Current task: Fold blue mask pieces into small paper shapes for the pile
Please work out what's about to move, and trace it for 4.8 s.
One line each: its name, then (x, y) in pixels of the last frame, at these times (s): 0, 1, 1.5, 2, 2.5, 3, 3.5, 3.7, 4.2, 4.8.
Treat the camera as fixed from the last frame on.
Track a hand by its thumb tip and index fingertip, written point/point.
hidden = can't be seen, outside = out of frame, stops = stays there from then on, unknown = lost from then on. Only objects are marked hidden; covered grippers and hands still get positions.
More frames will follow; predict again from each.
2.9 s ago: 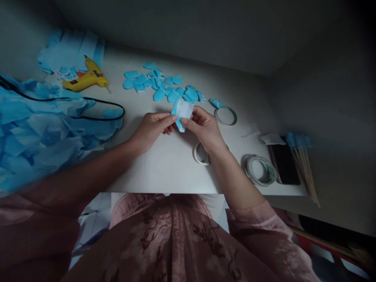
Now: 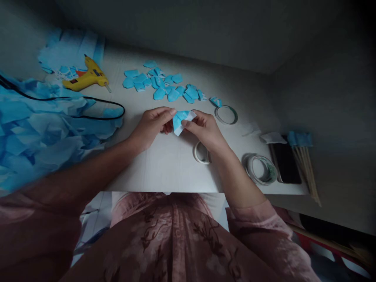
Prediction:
blue and white folded paper piece: (182, 121) (176, 111) (177, 110) (179, 112) (177, 119) (176, 120) (175, 118) (175, 118) (174, 118) (175, 115)
left hand: (179, 110)/(174, 122) (175, 107)/(171, 112) (177, 113)/(173, 117) (181, 119)/(175, 123) (180, 122)/(173, 125) (181, 122)/(174, 125) (180, 119)/(174, 121) stops
right hand: (178, 121)/(188, 125) (177, 123)/(172, 115) (178, 117)/(182, 107) (176, 118)/(178, 103) (181, 116)/(181, 110) (184, 117)/(178, 117) (187, 118)/(173, 115) (187, 118)/(173, 116) (186, 118)/(172, 117) (175, 120)/(181, 121)

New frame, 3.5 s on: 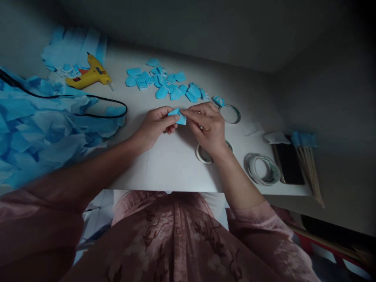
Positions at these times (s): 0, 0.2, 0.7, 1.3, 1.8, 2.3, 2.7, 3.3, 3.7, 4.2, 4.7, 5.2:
blue and white folded paper piece: (178, 117) (178, 117) (176, 117) (178, 114) (176, 115) (178, 115) (179, 115) (180, 123) (180, 122) (177, 120) (183, 124) (185, 117)
left hand: (182, 118)/(177, 120) (183, 118)/(177, 120) (180, 119)/(176, 119) (181, 116)/(177, 117) (177, 116)/(174, 118) (178, 116)/(174, 117) (178, 117)/(175, 119) (184, 123)/(179, 125) (183, 125)/(178, 127) (182, 122)/(178, 124) (187, 128)/(181, 128) (187, 126)/(180, 127)
right hand: (190, 117)/(175, 114) (190, 117)/(176, 114) (189, 118)/(174, 116) (178, 119)/(184, 120) (213, 95)/(208, 99) (210, 127)/(205, 125) (214, 124)/(210, 124) (198, 119)/(192, 122) (191, 123)/(185, 124) (187, 130)/(178, 126) (185, 123)/(178, 109) (188, 118)/(184, 103)

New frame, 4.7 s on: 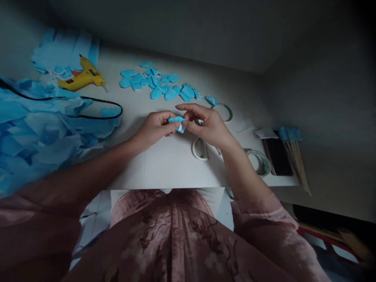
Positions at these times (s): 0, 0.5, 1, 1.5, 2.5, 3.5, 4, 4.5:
blue and white folded paper piece: (178, 123) (180, 116) (181, 115) (186, 123) (182, 118) stops
small white tape strip: hidden hidden hidden hidden hidden (202, 119) (203, 111) (193, 118)
left hand: (182, 126)/(177, 126) (182, 125)/(176, 125) (176, 115)/(174, 120) (180, 131)/(174, 132) (179, 122)/(173, 125) stops
right hand: (180, 122)/(173, 108) (183, 117)/(179, 103) (182, 121)/(179, 102) (178, 123)/(177, 104) (203, 120)/(197, 120) (205, 115)/(205, 118) (209, 103)/(203, 111) (193, 116)/(196, 120)

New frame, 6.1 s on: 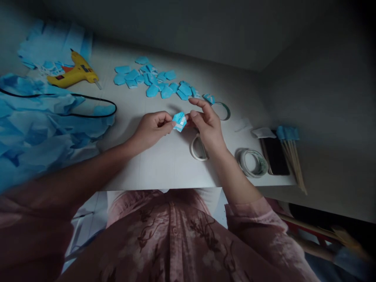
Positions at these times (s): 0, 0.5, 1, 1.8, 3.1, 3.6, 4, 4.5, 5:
blue and white folded paper piece: (180, 121) (181, 123) (178, 120) (180, 118) (209, 84) stops
thin white tape roll: (220, 110) (220, 110) (220, 110) (220, 110) (219, 115) (204, 128) (197, 125) (192, 120) (185, 117)
left hand: (175, 124)/(170, 128) (177, 126)/(171, 130) (176, 123)/(170, 127) (177, 122)/(168, 127) (188, 161)/(197, 157) (181, 124)/(190, 112) (187, 135)/(187, 137) (182, 125)/(179, 133) (174, 105)/(174, 129)
right hand: (191, 110)/(187, 101) (187, 113)/(183, 105) (180, 123)/(180, 104) (178, 124)/(177, 105) (222, 123)/(221, 124) (220, 124)/(219, 128) (223, 101)/(219, 95) (214, 95)/(211, 84) (199, 146)/(205, 132)

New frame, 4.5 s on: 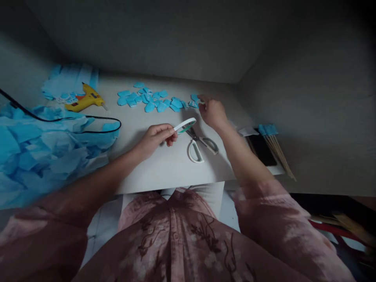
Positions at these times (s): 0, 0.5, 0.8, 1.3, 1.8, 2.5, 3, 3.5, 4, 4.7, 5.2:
thin white tape roll: (184, 125) (179, 124) (175, 118) (177, 121) (183, 126) (186, 129) (188, 130) (183, 126) (181, 126) (186, 129) (189, 126)
white-handled scissors: (198, 142) (197, 143) (204, 138) (197, 156) (190, 153) (194, 153) (199, 150) (186, 164) (193, 155) (196, 152) (203, 151)
small white tape strip: hidden hidden hidden hidden hidden hidden hidden (167, 159) (180, 145) (180, 139) (186, 136)
left hand: (177, 130)/(175, 137) (168, 116)/(171, 135) (163, 109)/(169, 131) (168, 116)/(175, 133) (175, 136)/(178, 142) (179, 143)/(179, 148) (182, 137)/(175, 147) (176, 128)/(172, 139) (170, 117)/(173, 140) (176, 137)/(176, 146) (179, 135)/(182, 141)
right hand: (200, 106)/(197, 97) (194, 148)/(198, 136) (203, 141)/(204, 130) (214, 158)/(183, 154) (197, 152)/(176, 150) (203, 148)/(179, 153) (202, 148)/(180, 151) (184, 184)/(169, 167) (202, 156)/(179, 161) (203, 148)/(180, 158) (211, 145)/(186, 158)

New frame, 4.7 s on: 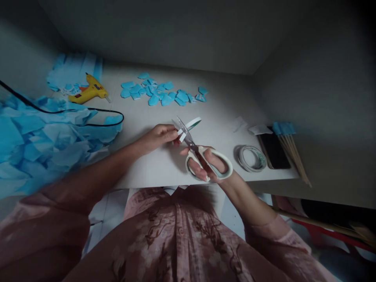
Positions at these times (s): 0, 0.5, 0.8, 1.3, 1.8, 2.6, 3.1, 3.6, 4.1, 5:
thin white tape roll: (190, 125) (193, 122) (190, 126) (191, 132) (187, 128) (192, 130) (193, 129) (183, 142) (176, 147) (173, 124)
white-handled scissors: (197, 153) (204, 152) (200, 153) (196, 156) (190, 167) (198, 159) (204, 158) (198, 168) (189, 168) (208, 147)
small white tape strip: (183, 136) (189, 133) (185, 136) (178, 141) (174, 158) (183, 144) (189, 139) (180, 155) (172, 158) (202, 129)
left hand: (178, 133)/(179, 142) (182, 132)/(185, 138) (185, 134)/(184, 137) (184, 138)/(176, 143) (182, 126)/(176, 136) (181, 135)/(180, 143) (184, 137)/(183, 144) (179, 124)/(178, 153) (180, 139)/(175, 150) (174, 117)/(182, 124)
right hand: (207, 148)/(182, 156) (216, 144)/(188, 157) (208, 149)/(183, 157) (191, 161)/(180, 159) (184, 189)/(178, 168) (205, 161)/(183, 162) (213, 153)/(191, 165) (206, 166)/(186, 178) (193, 171)/(176, 178) (224, 146)/(192, 147)

